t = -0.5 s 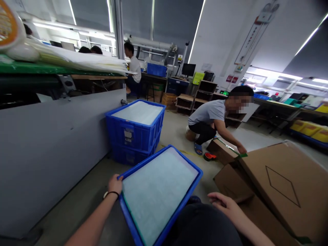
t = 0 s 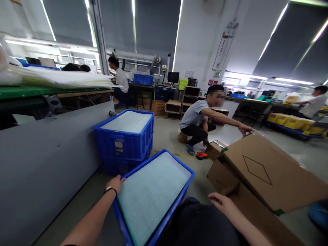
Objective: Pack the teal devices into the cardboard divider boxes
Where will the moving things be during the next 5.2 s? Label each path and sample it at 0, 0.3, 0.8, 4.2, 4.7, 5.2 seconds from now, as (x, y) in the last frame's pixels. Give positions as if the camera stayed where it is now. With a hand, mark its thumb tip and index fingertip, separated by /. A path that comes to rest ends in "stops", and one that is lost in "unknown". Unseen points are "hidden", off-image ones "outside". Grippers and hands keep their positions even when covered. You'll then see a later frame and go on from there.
blue plastic crate: (153, 196) (147, 206) (148, 206) (146, 211) (151, 210) (151, 201)
white foam sheet: (153, 193) (148, 205) (148, 205) (146, 208) (150, 207) (151, 201)
left hand: (124, 178)/(121, 182) (107, 216)/(103, 221) (111, 195)/(111, 187) outside/(100, 244) (102, 206)/(101, 205) (102, 204)/(100, 205)
right hand: (213, 202)/(208, 200) (209, 201)/(205, 199) (206, 198)/(203, 196) unknown

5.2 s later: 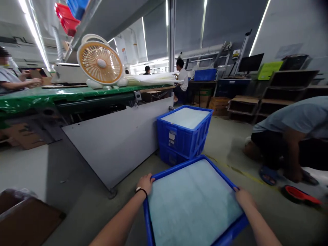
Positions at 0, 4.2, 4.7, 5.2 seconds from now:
blue plastic crate: (194, 204) (154, 176) stops
cardboard divider box: hidden (269, 204) (261, 239) (253, 223)
white foam sheet: (194, 204) (154, 176) stops
left hand: (154, 177)/(153, 177) (198, 223)/(197, 223) (203, 203)/(210, 215) (206, 193)/(204, 186)

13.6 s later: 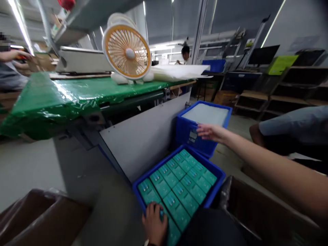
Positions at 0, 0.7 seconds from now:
left hand: (161, 215)/(163, 210) (209, 178)/(213, 177)
right hand: (202, 127)/(199, 127) outside

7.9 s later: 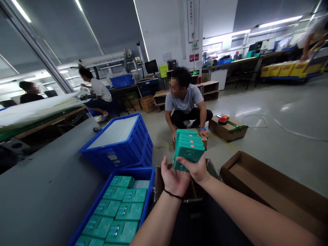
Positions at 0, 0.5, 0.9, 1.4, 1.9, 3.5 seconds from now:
stack of teal device packs: (189, 149) (188, 146) (196, 166) (202, 179) (202, 182) (198, 168)
left hand: (168, 155)/(181, 149) (189, 160)/(174, 146) (188, 174)/(183, 159) (169, 191)/(170, 183) (170, 192)/(170, 187) (169, 189)/(170, 188)
right hand: (177, 159)/(190, 139) (195, 151)/(199, 129) (201, 171)/(204, 161) (211, 186)/(205, 181) (211, 188)/(203, 183) (203, 166)/(203, 165)

